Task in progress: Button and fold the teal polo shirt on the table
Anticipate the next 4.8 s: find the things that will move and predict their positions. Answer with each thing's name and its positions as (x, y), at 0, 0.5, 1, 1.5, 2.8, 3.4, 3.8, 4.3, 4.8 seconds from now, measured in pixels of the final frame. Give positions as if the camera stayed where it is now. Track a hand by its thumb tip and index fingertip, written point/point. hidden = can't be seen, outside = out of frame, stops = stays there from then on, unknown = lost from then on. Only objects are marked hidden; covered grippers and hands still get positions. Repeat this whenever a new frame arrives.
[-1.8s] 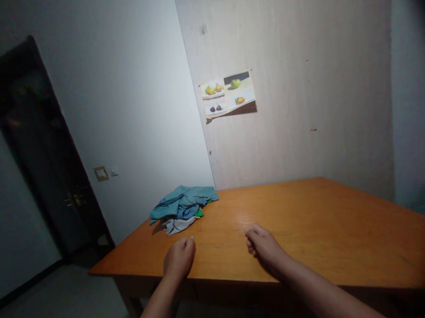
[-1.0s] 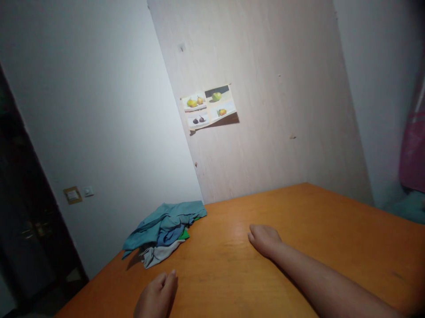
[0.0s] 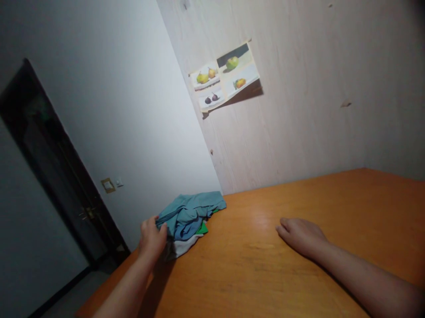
teal polo shirt: (189, 210) (191, 210) (197, 197) (230, 217) (258, 237) (256, 265) (258, 258) (261, 249) (257, 254)
left hand: (164, 223)/(159, 218) (167, 210)/(165, 215) (172, 164)/(178, 165) (189, 160)/(200, 161) (235, 208)/(239, 210) (274, 231)/(264, 211) unknown
right hand: (280, 226)/(286, 234) (280, 226)/(286, 234) (280, 226)/(287, 234) (270, 229)/(270, 208) (275, 216)/(274, 221) (273, 216)/(266, 212) (282, 206)/(278, 206) (282, 208)/(279, 203) (264, 231)/(259, 229)

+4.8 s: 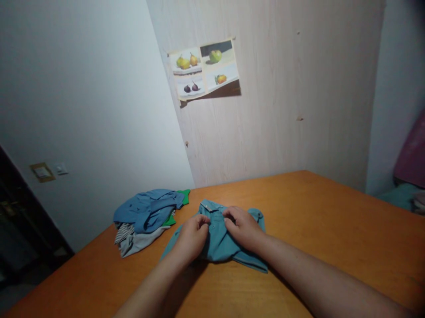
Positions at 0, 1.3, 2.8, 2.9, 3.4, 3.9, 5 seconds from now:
teal polo shirt: (219, 240) (224, 243) (222, 243) (222, 242) (222, 242) (222, 242) (228, 238)
left hand: (207, 229)/(211, 228) (226, 226)/(223, 225) (223, 225)/(219, 226) (224, 225)/(219, 226) (224, 224)/(220, 226) (224, 224)/(220, 226) (225, 221)/(224, 224)
right hand: (227, 220)/(223, 219) (229, 224)/(228, 224) (226, 228)/(226, 230) (225, 227)/(226, 229) (225, 225)/(226, 225) (225, 227)/(227, 227) (235, 206)/(236, 209)

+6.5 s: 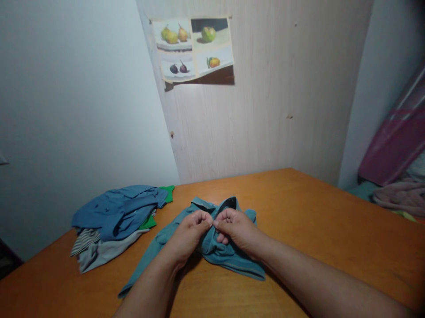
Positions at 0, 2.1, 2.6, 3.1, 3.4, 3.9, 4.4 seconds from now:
teal polo shirt: (212, 243) (216, 244) (214, 232) (219, 234) stops
right hand: (213, 221)/(217, 225) (232, 216)/(241, 217) (241, 195)/(242, 195) (242, 189)/(239, 189) (242, 189)/(239, 190) (244, 188)/(242, 192) (243, 191)/(242, 196)

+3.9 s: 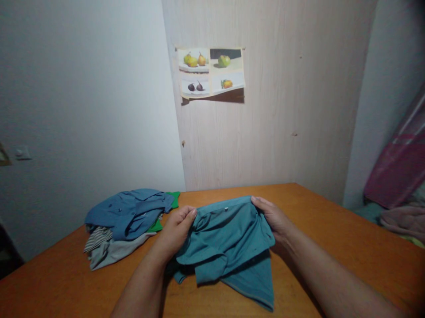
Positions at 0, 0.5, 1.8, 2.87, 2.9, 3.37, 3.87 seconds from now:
teal polo shirt: (226, 242) (225, 243) (216, 246) (229, 254) (229, 254) (220, 257) (220, 249)
left hand: (200, 211)/(200, 221) (196, 210)/(196, 217) (171, 206)/(170, 206) (228, 228)/(230, 232) (229, 229)/(231, 232) (225, 227)/(221, 227) (203, 213)/(212, 214)
right hand: (251, 199)/(249, 203) (250, 202)/(248, 207) (248, 212)/(250, 214) (239, 216)/(240, 220) (239, 216)/(239, 220) (227, 233)/(217, 223) (235, 217)/(234, 215)

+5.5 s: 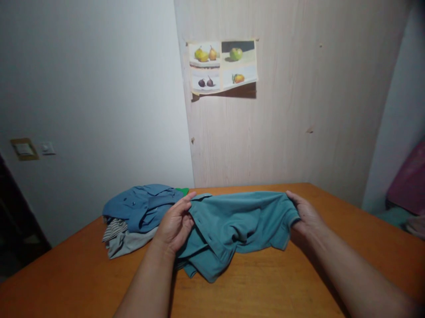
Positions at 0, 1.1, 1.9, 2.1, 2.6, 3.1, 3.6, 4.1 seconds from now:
teal polo shirt: (231, 226) (234, 227) (224, 239) (228, 238) (239, 240) (239, 234) (233, 240) (231, 241)
left hand: (194, 205)/(196, 193) (201, 206)/(202, 196) (191, 217)/(194, 212) (216, 217)/(221, 212) (223, 219)/(223, 209) (209, 212)/(213, 213) (210, 204)/(212, 207) (205, 201)/(209, 206)
right hand: (282, 194)/(281, 197) (293, 193)/(293, 196) (240, 227)/(240, 216) (242, 224)/(246, 201) (265, 203)/(267, 212) unknown

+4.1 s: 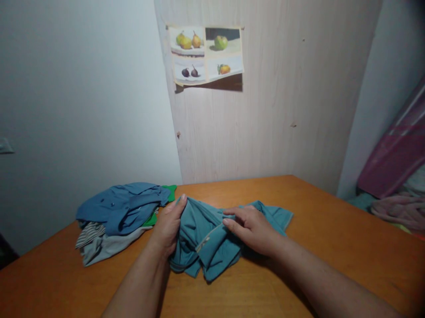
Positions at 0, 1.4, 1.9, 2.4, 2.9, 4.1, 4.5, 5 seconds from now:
teal polo shirt: (216, 237) (223, 220) (224, 224) (233, 224) (247, 222) (226, 214) (247, 212) (232, 208)
left hand: (189, 198)/(194, 203) (174, 197)/(171, 195) (188, 202)/(184, 195) (198, 203)/(198, 202) (211, 234)/(207, 229) (183, 194)/(190, 192) (198, 219)/(196, 221) (170, 198)/(175, 194)
right hand: (225, 222)/(222, 215) (264, 187)/(264, 192) (257, 194)/(256, 187) (254, 195)/(253, 198) (282, 186)/(286, 186) (262, 185)/(260, 185) (278, 180)/(274, 180) (278, 180)/(265, 186)

